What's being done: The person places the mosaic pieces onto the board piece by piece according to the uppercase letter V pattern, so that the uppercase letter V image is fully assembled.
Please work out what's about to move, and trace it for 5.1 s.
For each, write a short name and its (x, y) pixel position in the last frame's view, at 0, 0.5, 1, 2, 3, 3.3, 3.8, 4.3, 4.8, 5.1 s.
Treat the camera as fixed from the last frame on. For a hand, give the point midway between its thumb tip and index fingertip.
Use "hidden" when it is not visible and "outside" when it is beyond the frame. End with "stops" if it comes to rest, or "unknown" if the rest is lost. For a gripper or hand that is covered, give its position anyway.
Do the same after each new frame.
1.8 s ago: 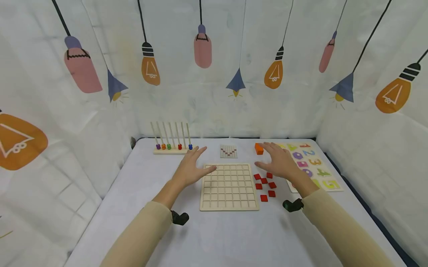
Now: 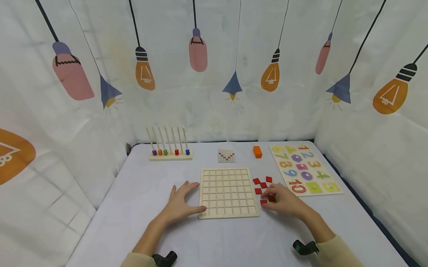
red square mosaic tile: (263, 202) (264, 203) (264, 203) (258, 196) (244, 200) (241, 202) (234, 206) (231, 208) (229, 201) (228, 202)
right hand: (256, 205) (256, 207) (257, 207) (251, 200) (237, 205) (233, 206) (226, 211) (223, 212) (220, 206) (220, 206)

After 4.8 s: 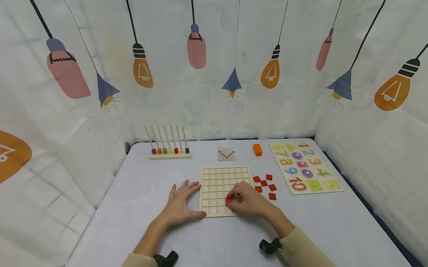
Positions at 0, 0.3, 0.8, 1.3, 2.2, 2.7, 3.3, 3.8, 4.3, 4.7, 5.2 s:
right hand: (220, 205) (220, 205) (220, 205) (220, 204) (235, 200) (243, 199) (253, 199) (261, 199) (265, 199) stops

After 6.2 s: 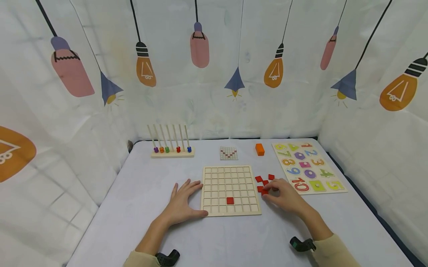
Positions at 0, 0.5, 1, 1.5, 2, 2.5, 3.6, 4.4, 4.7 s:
red square mosaic tile: (265, 192) (260, 192) (253, 192) (244, 192) (238, 192) (231, 193) (222, 193) stops
right hand: (257, 196) (252, 196) (245, 196) (236, 197) (230, 197) (222, 198) (214, 198) stops

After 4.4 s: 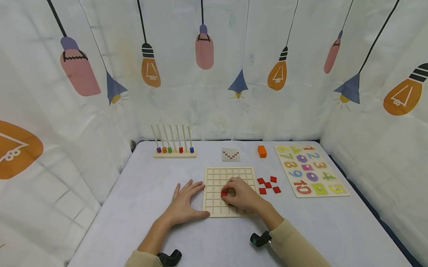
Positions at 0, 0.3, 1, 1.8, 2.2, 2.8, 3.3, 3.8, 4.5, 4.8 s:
red square mosaic tile: (262, 191) (262, 191) (262, 191) (262, 191) (262, 191) (262, 191) (263, 191) (263, 190) (258, 183) (254, 182)
right hand: (215, 199) (216, 198) (229, 192) (243, 192) (250, 192) (254, 193) (255, 194) (255, 193) (250, 187) (245, 185)

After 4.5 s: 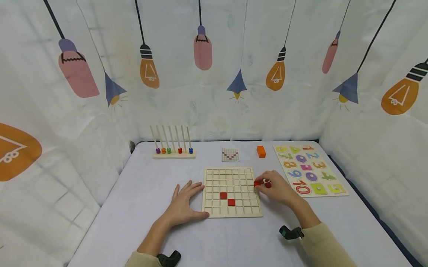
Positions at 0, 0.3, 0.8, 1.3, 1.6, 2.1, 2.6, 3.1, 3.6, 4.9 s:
red square mosaic tile: (257, 183) (253, 182) (245, 182) (239, 182) (234, 183) (227, 185) (220, 187) (217, 188) stops
right hand: (249, 187) (245, 186) (237, 187) (230, 186) (225, 186) (217, 189) (211, 190) (208, 191) (207, 191) (212, 191)

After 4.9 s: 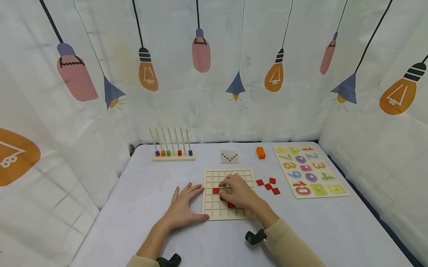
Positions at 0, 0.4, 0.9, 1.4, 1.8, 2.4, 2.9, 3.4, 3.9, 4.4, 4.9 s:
red square mosaic tile: (259, 182) (259, 182) (259, 182) (259, 182) (259, 182) (259, 182) (261, 182) (261, 183) (257, 180) (248, 180) (240, 182)
right hand: (212, 193) (219, 193) (230, 191) (239, 187) (246, 185) (252, 184) (253, 185) (254, 185) (250, 183) (240, 184) (232, 185)

